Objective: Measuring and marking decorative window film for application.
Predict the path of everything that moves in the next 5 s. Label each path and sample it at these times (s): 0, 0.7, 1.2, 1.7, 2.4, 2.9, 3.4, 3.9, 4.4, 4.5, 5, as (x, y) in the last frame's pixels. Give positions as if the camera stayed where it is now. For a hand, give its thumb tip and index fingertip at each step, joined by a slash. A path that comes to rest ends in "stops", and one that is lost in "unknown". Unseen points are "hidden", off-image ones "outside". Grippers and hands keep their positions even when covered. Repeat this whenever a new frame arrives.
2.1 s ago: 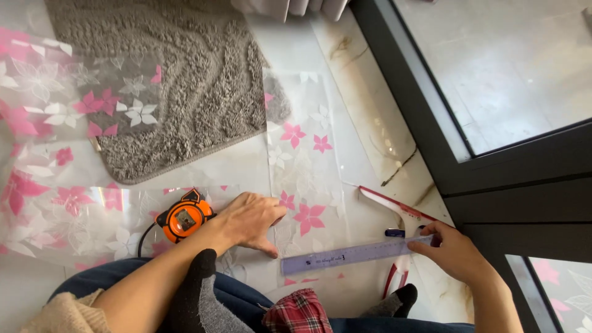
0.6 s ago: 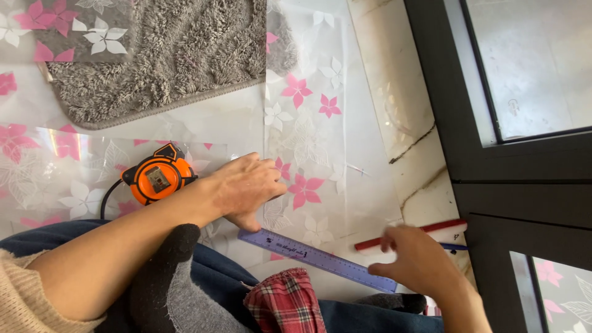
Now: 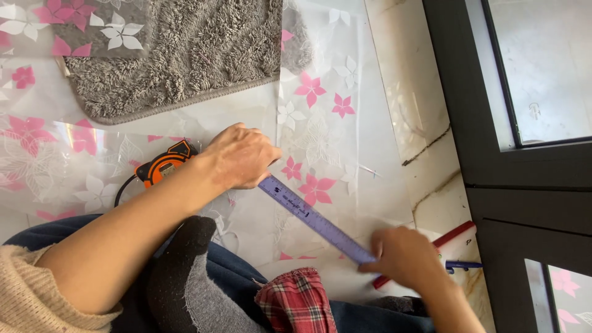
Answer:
purple plastic ruler: (319, 224) (352, 239) (351, 245) (353, 253) (359, 249) (353, 247) (354, 246) (363, 247) (364, 249) (364, 248) (360, 246)
left hand: (265, 175)/(264, 161) (291, 246)/(291, 195) (285, 235)/(294, 196) (285, 237)/(292, 192) (288, 230)/(296, 192) (286, 233)/(293, 194) (282, 233)/(292, 193) (284, 232)/(295, 193) (277, 231)/(296, 192) (278, 236)/(294, 192) (280, 234)/(290, 191)
right hand: (362, 273)/(379, 260) (387, 239)/(408, 229) (382, 243)/(407, 235) (382, 250)/(407, 257) (385, 246)/(408, 275) (381, 244)/(404, 268) (379, 244)/(402, 267) (387, 246)/(409, 268) (389, 248)/(408, 266) (387, 246)/(410, 268) (382, 243)/(406, 267)

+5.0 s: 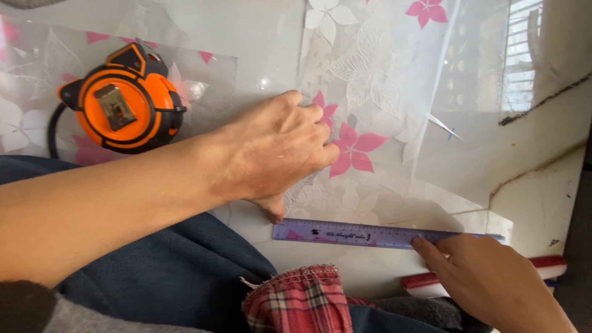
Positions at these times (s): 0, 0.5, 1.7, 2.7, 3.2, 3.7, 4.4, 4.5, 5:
purple plastic ruler: (386, 238) (384, 235) outside outside outside outside outside outside outside
left hand: (276, 215)/(299, 153) (277, 211)/(303, 153) outside outside outside outside outside outside outside
right hand: (420, 244)/(446, 279) (419, 242)/(446, 277) outside outside outside outside outside outside outside

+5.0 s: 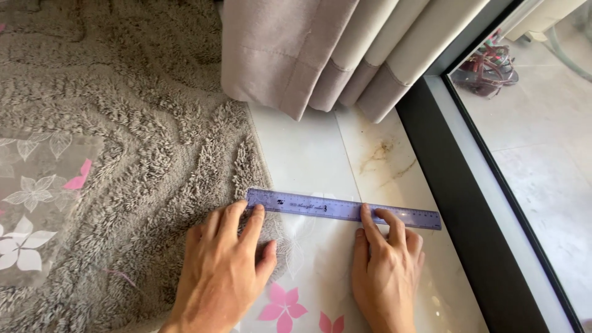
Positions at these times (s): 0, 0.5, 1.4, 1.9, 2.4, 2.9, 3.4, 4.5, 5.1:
purple plastic ruler: (343, 210) (345, 211) (345, 210) (357, 246) outside outside outside outside outside
left hand: (272, 245)/(258, 207) (275, 246)/(260, 205) (271, 247)/(255, 205) (263, 279)/(258, 238) outside outside outside outside outside
right hand: (363, 234)/(366, 212) (362, 237)/(365, 211) (364, 238)/(370, 208) (372, 265)/(389, 235) outside outside outside outside outside

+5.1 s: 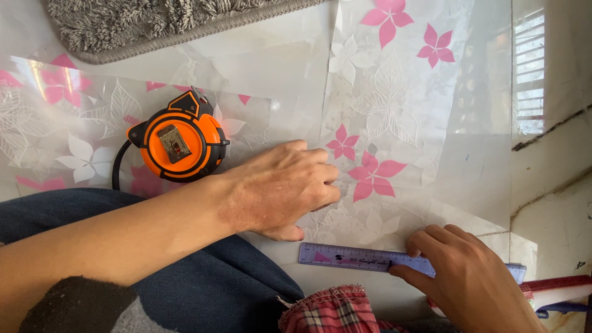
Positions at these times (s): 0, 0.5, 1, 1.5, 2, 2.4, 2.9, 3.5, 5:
purple plastic ruler: (410, 265) (409, 264) (407, 264) (403, 262) (384, 264) stops
red and white squeegee: (536, 294) (536, 294) (536, 294) (536, 294) (536, 294) (536, 294) (487, 301) stops
dark blue pen: (560, 307) (560, 307) (560, 307) (560, 307) (560, 307) (560, 307) (560, 307) (531, 309) (501, 250)
left hand: (298, 233)/(313, 204) (296, 234)/(314, 203) (294, 234)/(314, 203) (293, 235)/(314, 204) (289, 235)/(305, 203) (289, 235)/(303, 200) (290, 239)/(302, 204) (284, 243)/(292, 212) (282, 250)/(280, 217)
right hand: (399, 275)/(418, 261) (399, 274)/(419, 260) (399, 275)/(418, 261) (395, 276)/(416, 262) (460, 324)/(465, 305) (443, 312)/(444, 298) (508, 301)/(518, 296) (535, 325)/(539, 304) (479, 225)/(455, 246)

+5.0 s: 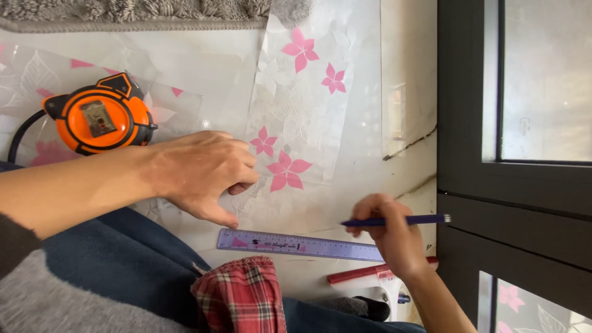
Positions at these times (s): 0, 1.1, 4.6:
purple plastic ruler: (303, 246) (307, 239) (334, 250)
dark blue pen: (396, 220) (373, 194) outside
left hand: (229, 221)/(229, 190) (247, 219)/(241, 181) (256, 235)/(293, 213)
right hand: (382, 202)/(367, 219) (342, 236)/(345, 229) outside/(338, 303)

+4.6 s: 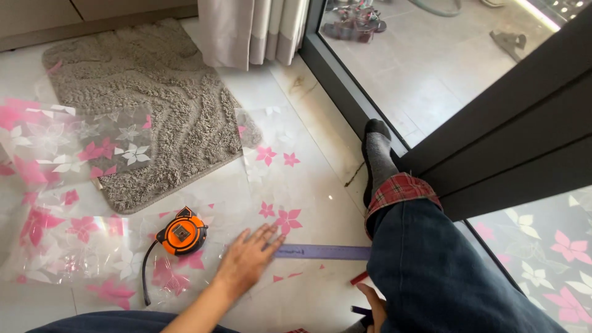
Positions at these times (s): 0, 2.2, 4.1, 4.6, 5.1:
purple plastic ruler: (328, 252) (262, 222) (225, 243) (225, 217) (206, 178)
dark blue pen: (363, 311) hidden hidden (328, 244) (329, 231)
short strip of floral window film: (278, 185) (287, 179) hidden (246, 151) (246, 151)
left hand: (269, 256)/(282, 233) (249, 137)/(248, 147) (253, 293)/(255, 289) (264, 256)/(259, 238) (217, 205)/(212, 194)

